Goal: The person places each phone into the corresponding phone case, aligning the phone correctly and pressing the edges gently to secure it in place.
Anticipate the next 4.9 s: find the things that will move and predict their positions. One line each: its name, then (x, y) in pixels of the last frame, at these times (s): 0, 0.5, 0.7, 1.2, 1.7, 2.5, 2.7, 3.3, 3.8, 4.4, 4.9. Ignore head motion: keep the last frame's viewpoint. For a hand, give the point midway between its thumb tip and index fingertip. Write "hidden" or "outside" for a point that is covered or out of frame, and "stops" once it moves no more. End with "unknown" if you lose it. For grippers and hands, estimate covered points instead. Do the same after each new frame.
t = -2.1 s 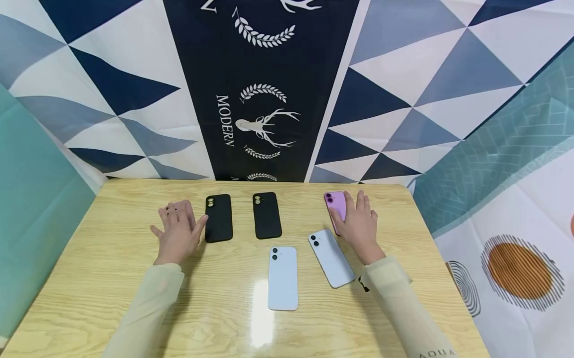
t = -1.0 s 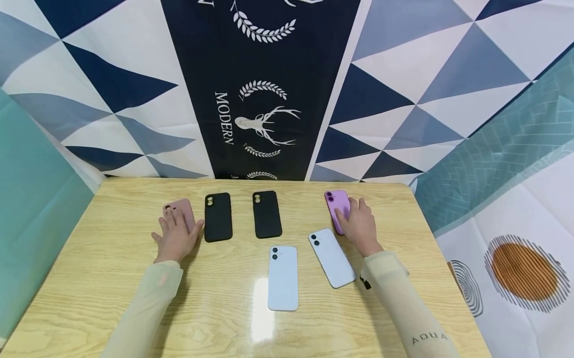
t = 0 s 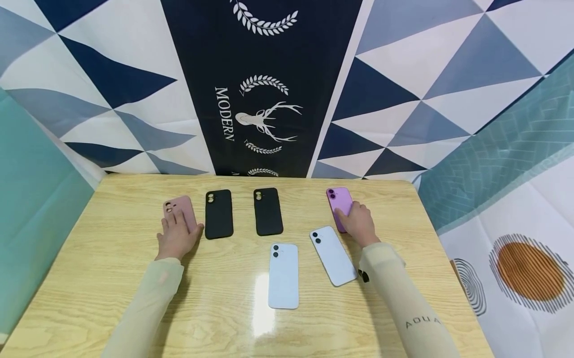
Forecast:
pink phone case: (182, 215) (182, 215) (182, 215) (183, 217) (183, 221) (188, 220) (188, 217) (196, 210) (206, 210) (212, 209) (221, 209)
purple phone: (342, 208) (342, 208) (342, 208) (342, 207) (344, 208) (345, 208) (345, 209) (341, 205) (338, 205) (329, 204) (326, 205)
left hand: (198, 216) (197, 220) (196, 219) (193, 222) (191, 225) (191, 218) (190, 215) (197, 207) (208, 208) (214, 206) (222, 204)
right hand: (356, 208) (351, 213) (351, 213) (355, 208) (355, 208) (361, 203) (360, 203) (356, 199) (354, 199) (346, 198) (341, 199)

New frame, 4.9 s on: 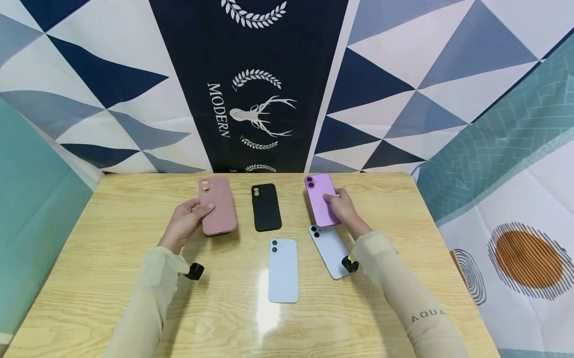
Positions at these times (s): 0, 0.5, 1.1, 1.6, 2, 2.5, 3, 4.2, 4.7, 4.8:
pink phone case: (218, 206) (221, 205) (226, 203) (228, 203) (231, 203) (236, 202) (240, 202) (253, 202) stops
purple phone: (323, 200) (321, 200) (318, 202) (313, 202) (310, 202) (306, 203) (302, 203) (293, 203) stops
left hand: (219, 201) (224, 200) (229, 199) (231, 199) (233, 199) (239, 199) (241, 198) (255, 198) stops
right hand: (338, 194) (336, 195) (333, 195) (327, 196) (326, 196) (320, 197) (316, 197) (308, 196) stops

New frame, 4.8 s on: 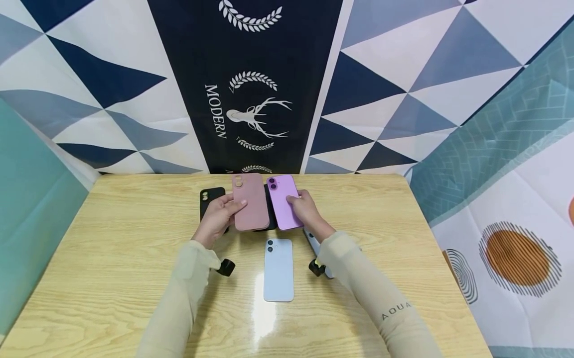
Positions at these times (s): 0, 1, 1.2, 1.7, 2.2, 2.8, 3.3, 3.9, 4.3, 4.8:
pink phone case: (250, 202) (259, 201) (261, 202) (264, 202) (265, 204) (267, 204) (269, 205) stops
purple phone: (286, 202) (281, 202) (282, 202) (283, 202) (282, 203) (281, 203) (281, 204) (273, 206) hidden hidden
left hand: (254, 198) (262, 198) (264, 198) (268, 199) (268, 200) (268, 200) (265, 204) (266, 202) stops

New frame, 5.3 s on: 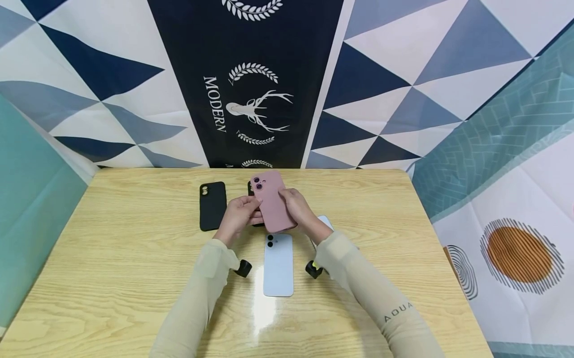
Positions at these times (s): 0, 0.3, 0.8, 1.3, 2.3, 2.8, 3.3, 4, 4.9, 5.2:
pink phone case: (274, 202) (274, 202) (274, 202) (277, 207) (277, 210) (273, 206) (263, 191) (259, 184) stops
left hand: (270, 201) (271, 200) (272, 201) (263, 190) (264, 196) (258, 192) (245, 184) (238, 181) stops
right hand: (290, 191) (288, 192) (287, 194) (286, 198) (283, 201) (287, 193) (295, 201) (294, 200) (294, 200) (298, 196)

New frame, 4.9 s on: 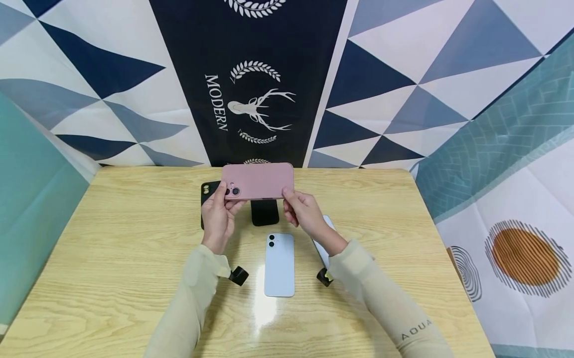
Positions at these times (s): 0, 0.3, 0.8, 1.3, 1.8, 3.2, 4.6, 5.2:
left hand: (237, 179) (238, 178) (238, 179) (244, 178) (260, 187) (251, 188) (261, 197) (263, 197)
right hand: (295, 200) (300, 196) (283, 199) (281, 193) (279, 195) (285, 187) (278, 190) (280, 181)

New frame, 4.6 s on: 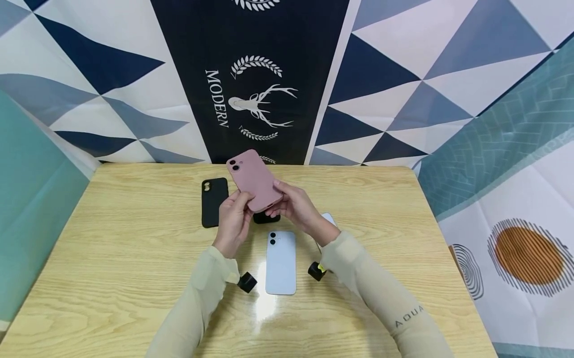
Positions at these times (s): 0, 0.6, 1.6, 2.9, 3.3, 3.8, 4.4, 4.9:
pink phone case: (255, 181) (262, 185) (268, 192) (274, 177) (269, 177) stops
left hand: (262, 194) (264, 195) (266, 194) (258, 186) (251, 181) stops
right hand: (279, 188) (282, 179) (291, 176) (302, 170) (304, 168) (313, 184) stops

